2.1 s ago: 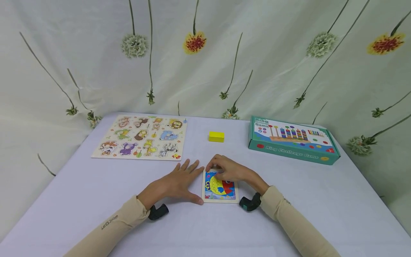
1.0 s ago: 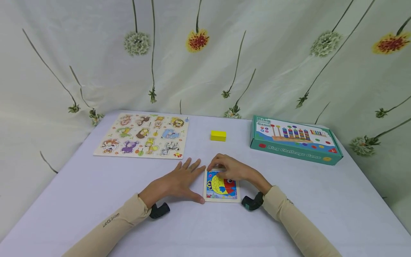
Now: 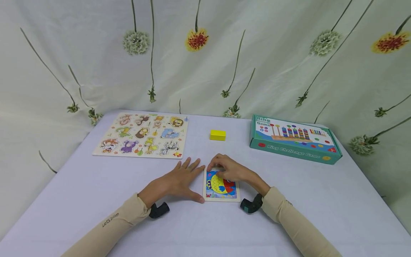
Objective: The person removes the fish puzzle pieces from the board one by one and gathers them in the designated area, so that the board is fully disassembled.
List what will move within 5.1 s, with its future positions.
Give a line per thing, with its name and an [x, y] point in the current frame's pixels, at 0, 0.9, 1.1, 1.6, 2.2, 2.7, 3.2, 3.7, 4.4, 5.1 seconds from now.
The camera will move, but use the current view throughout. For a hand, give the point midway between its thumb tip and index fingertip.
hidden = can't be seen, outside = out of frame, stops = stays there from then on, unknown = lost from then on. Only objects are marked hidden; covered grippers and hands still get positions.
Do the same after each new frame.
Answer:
blue and yellow corner puzzle piece: [211, 175] [211, 175] [211, 175] [211, 175] [211, 175] [211, 175] [211, 175] [211, 173] [211, 171] [234, 166]
right hand: [204, 173] [204, 172] [203, 173] [204, 173] [205, 172] [204, 172] [204, 174] [203, 173] [203, 170] [228, 165]

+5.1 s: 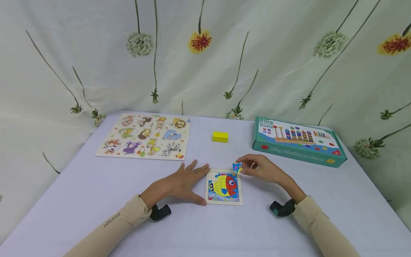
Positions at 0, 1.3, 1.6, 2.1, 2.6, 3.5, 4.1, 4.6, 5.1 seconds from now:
blue and yellow corner puzzle piece: [237, 168] [252, 176] stops
right hand: [230, 167] [245, 176] [243, 173] [220, 173] [213, 177] [213, 179] [214, 177] stops

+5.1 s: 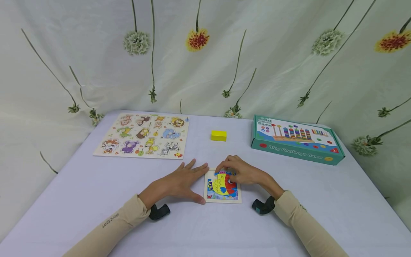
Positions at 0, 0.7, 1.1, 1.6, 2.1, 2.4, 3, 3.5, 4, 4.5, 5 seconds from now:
yellow fish-back puzzle piece: [221, 176] [221, 175] [221, 175] [220, 175] [219, 175] [219, 174] [223, 169] [236, 166] [245, 170] [256, 173] [265, 175]
right hand: [214, 175] [214, 173] [213, 174] [213, 173] [213, 173] [214, 171] [219, 166] [231, 165] [240, 169] [251, 172] [260, 174]

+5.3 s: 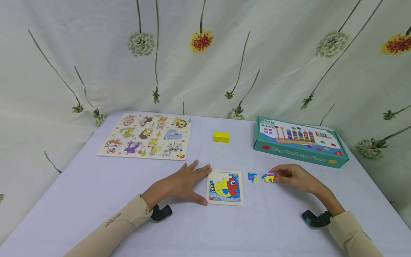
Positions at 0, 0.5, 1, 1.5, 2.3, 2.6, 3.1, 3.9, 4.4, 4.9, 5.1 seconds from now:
right hand: [264, 176] [263, 175] [263, 175] [244, 169] [224, 178] stops

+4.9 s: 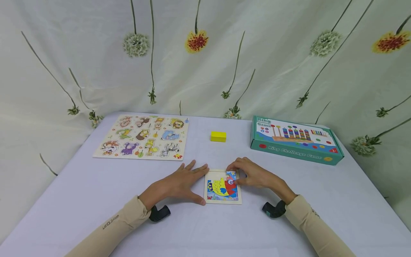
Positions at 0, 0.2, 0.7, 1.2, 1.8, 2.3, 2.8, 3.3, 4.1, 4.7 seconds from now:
blue and red fish-eye puzzle piece: [231, 176] [231, 176] [231, 176] [231, 175] [230, 174] [231, 172] [241, 168] [258, 172] [275, 175] [282, 177]
right hand: [222, 177] [221, 177] [222, 176] [222, 175] [222, 173] [223, 171] [233, 169] [251, 172] [268, 175] [273, 177]

